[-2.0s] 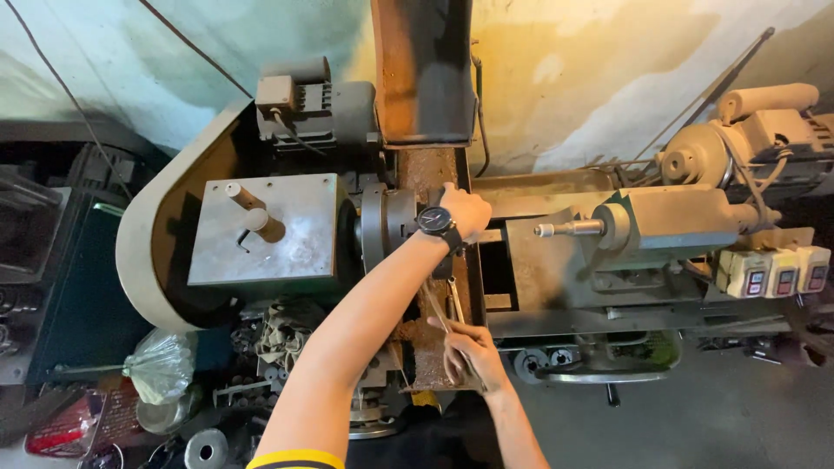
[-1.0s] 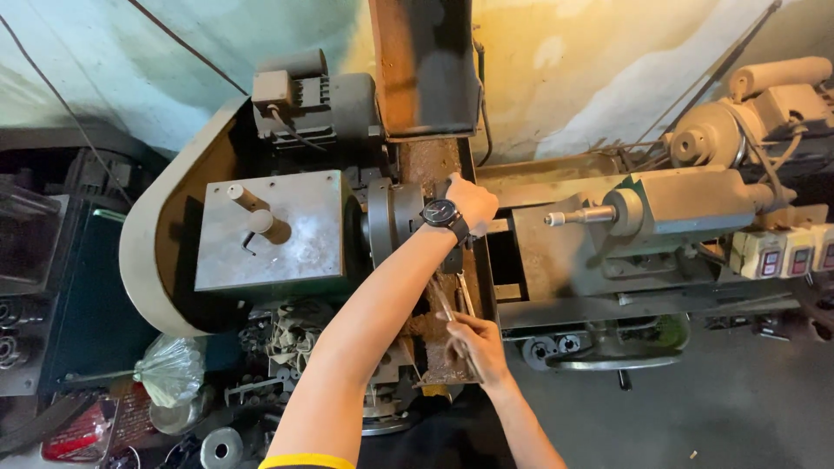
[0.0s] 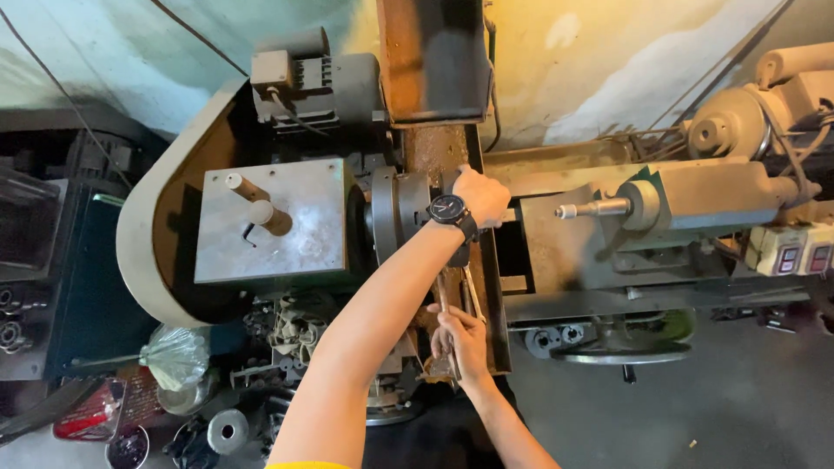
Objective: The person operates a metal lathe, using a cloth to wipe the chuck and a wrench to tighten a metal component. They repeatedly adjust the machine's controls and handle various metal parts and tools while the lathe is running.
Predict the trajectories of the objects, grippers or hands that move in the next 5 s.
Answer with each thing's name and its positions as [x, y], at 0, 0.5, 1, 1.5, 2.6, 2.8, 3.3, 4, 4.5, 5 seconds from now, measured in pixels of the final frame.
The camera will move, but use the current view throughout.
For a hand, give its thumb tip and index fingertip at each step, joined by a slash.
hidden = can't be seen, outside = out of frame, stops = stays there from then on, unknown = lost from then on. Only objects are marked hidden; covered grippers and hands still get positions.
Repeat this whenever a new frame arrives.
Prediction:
long metal rod tool: [447, 328] [494, 362] [455, 326] stops
small silver wrench: [472, 292] [472, 292] [472, 292] [472, 292] [472, 292] [472, 292] [460, 308] [463, 308] [478, 259] [474, 255]
steel pin with roller bearing: hidden hidden [495, 175] [480, 159] [463, 353] [454, 365] [278, 296] [292, 245] stops
round lathe chuck: [401, 214] [401, 214] [401, 214] [401, 214] [401, 214] [401, 214] [401, 214] [409, 231] [404, 227] [403, 227]
left hand: [494, 222]/[487, 213] [501, 208]/[489, 207] [508, 175]/[494, 169] [490, 160]/[480, 153] [464, 364]/[460, 335] [449, 376]/[446, 354] [278, 303]/[261, 286] [385, 235]/[371, 213] [384, 197]/[354, 182] [381, 195]/[355, 186]
right hand: [444, 315]/[430, 310] [507, 376]/[487, 378] [489, 294]/[493, 274] [466, 240]/[454, 230] [477, 341]/[470, 342] [465, 356]/[460, 346] [446, 265]/[456, 258] [464, 318]/[463, 308] [478, 275]/[469, 253] [467, 276]/[468, 250]

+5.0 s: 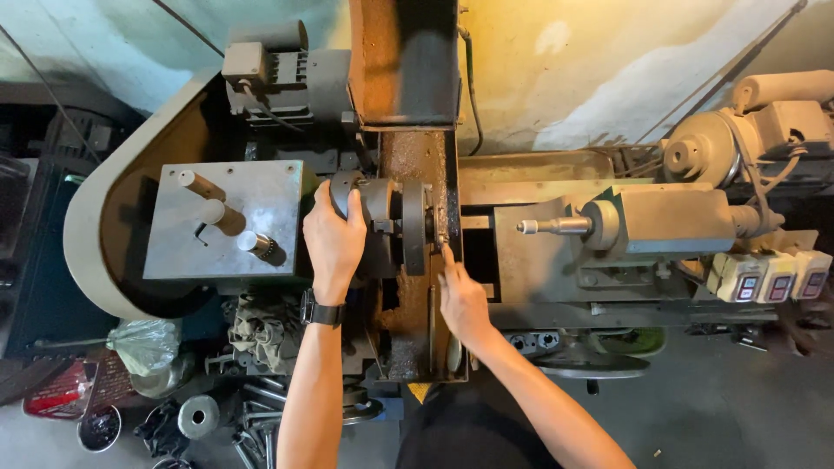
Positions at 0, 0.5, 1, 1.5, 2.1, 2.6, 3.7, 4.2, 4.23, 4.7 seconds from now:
small silver wrench: [447, 258] [455, 269] [447, 253] [441, 243] [442, 223] [425, 318] stops
metal connecting rod: [440, 219] hidden hidden hidden hidden [442, 237] [447, 238] [413, 337] [408, 340] [280, 442]
round lathe chuck: [378, 224] [372, 216] [367, 224] [364, 223] [352, 231] stops
left hand: [354, 192]/[329, 181] [351, 245]/[318, 228] [433, 209]/[421, 194] [430, 211]/[420, 200] [432, 210]/[418, 198] [431, 211]/[420, 199] [428, 212]/[419, 196] [415, 354]/[408, 331] [410, 359]/[400, 337] [285, 430]/[298, 414]
right hand: [441, 277]/[444, 251] [454, 289]/[457, 258] [449, 275]/[443, 242] [440, 265]/[446, 232] [444, 251]/[446, 203] [453, 253]/[452, 241] [448, 243]/[448, 233] [445, 297]/[426, 284] [428, 307]/[418, 290] [265, 347]/[271, 326]

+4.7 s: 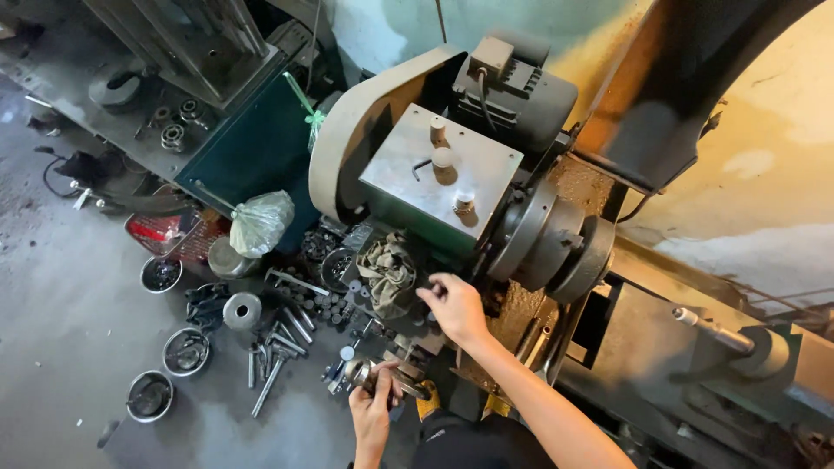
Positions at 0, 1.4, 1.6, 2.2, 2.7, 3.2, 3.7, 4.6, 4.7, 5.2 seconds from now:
steel pin with roller bearing: [465, 203] [465, 203] [465, 203] [465, 203] [465, 203] [465, 203] [465, 203] [465, 203] [465, 203] [485, 237]
metal connecting rod: [387, 378] outside outside outside outside [517, 427] outside [389, 266] [379, 269] [419, 318]
olive cloth rag: [388, 272] outside outside outside outside outside outside [407, 264] [415, 271] [415, 271]
left hand: [389, 371]/[401, 365] outside outside outside outside [521, 457]/[530, 443] outside [394, 278]/[391, 262] [388, 280]/[387, 267] [428, 314]/[435, 297]
right hand: [421, 293]/[431, 279] outside outside outside outside outside outside [427, 294]/[427, 263] [442, 277]/[441, 253] [487, 248]/[480, 231]

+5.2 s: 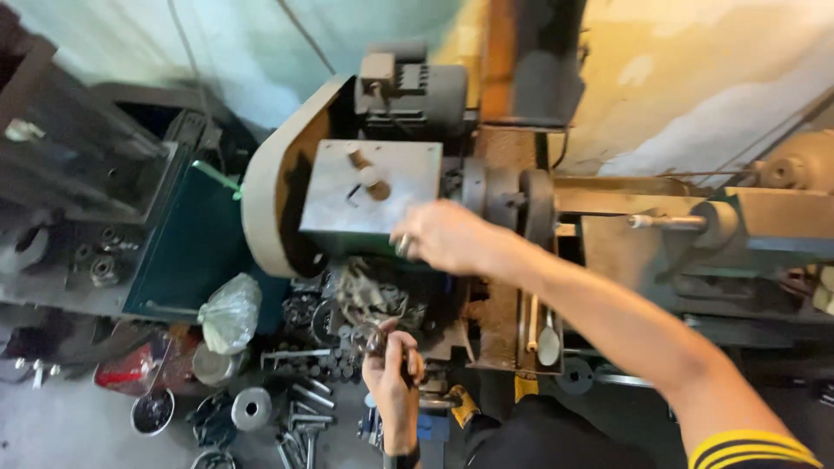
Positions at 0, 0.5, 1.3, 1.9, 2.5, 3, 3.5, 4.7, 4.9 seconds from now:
steel pin with roller bearing: [405, 244] [556, 311] [620, 265] [609, 270] [608, 264] [654, 265] [649, 269] [627, 271] [610, 274]
metal connecting rod: [388, 347] [517, 321] [578, 271] [601, 275] [608, 267] [621, 282] [617, 285] [597, 291] [586, 293]
left hand: [394, 339]/[394, 320] [547, 327]/[531, 305] [564, 263]/[562, 239] [599, 274]/[584, 246] [608, 269]/[591, 241] [623, 290]/[615, 265] [621, 294]/[606, 273] [602, 313]/[598, 300] [592, 317]/[589, 299]
right hand: [411, 252]/[399, 241] [558, 319]/[546, 307] [627, 281]/[622, 256] [614, 283]/[613, 257] [611, 275]/[606, 258] [678, 229]/[630, 258] [684, 238]/[626, 266] [663, 237]/[621, 268] [643, 238]/[610, 271]

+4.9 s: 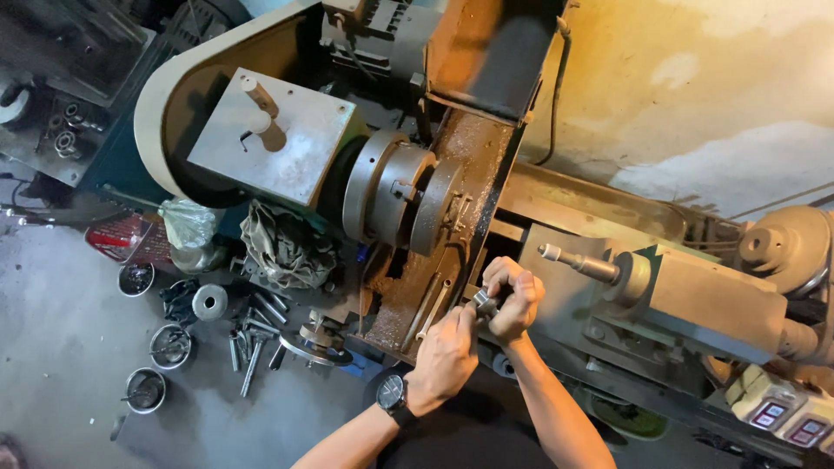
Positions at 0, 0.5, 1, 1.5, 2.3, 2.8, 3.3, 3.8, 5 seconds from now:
steel pin with roller bearing: [485, 302] [499, 318] [498, 332] [507, 331] [444, 322] [382, 296] [423, 332] hidden hidden
metal connecting rod: [474, 309] [479, 325] [483, 333] [504, 351] [433, 347] [368, 313] [412, 349] hidden [467, 365]
left hand: [470, 334]/[473, 316] [486, 340]/[491, 316] [463, 344]/[476, 324] [498, 375]/[496, 372] [424, 360]/[438, 371] [370, 324]/[376, 303] [414, 364]/[416, 336] [459, 420]/[467, 394] [445, 389]/[475, 318]
right hand: [530, 277]/[497, 296] [563, 296]/[530, 298] [498, 362]/[484, 298] [497, 359]/[492, 315] [443, 342]/[415, 309] [427, 304]/[412, 291] [450, 324]/[424, 338] [486, 367]/[465, 377] [508, 356]/[494, 372]

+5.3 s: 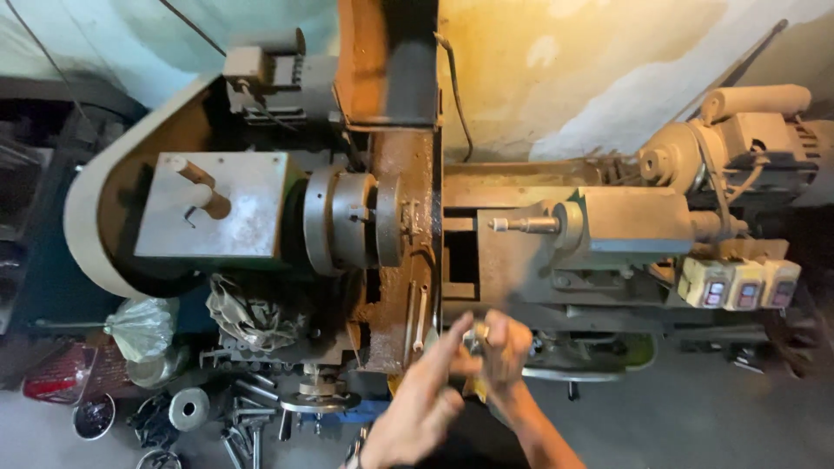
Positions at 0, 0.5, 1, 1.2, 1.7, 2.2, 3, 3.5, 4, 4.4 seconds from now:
steel pin with roller bearing: [480, 334] [482, 340] [477, 332] [474, 328] [460, 355] [469, 330] [464, 334] [466, 334] [470, 332] [471, 329]
metal connecting rod: [469, 341] [465, 344] [462, 340] [468, 349] [453, 320] [479, 369] [451, 351] [471, 355] [462, 333] [473, 375]
left hand: [460, 382]/[459, 315] [436, 331]/[430, 276] [442, 364]/[449, 294] [440, 352]/[430, 293] [411, 342]/[421, 276] [441, 360]/[435, 304] [424, 341]/[419, 279] [441, 361]/[442, 300] [443, 338]/[436, 280] [440, 354]/[436, 300]
right hand: [501, 319]/[496, 342] [509, 326]/[493, 345] [468, 348]/[481, 326] [500, 316]/[486, 339] [483, 330]/[478, 347] [493, 313]/[485, 338] [487, 316]/[487, 341] [489, 315]/[479, 336] [494, 313]/[489, 340] [496, 312]/[489, 339]

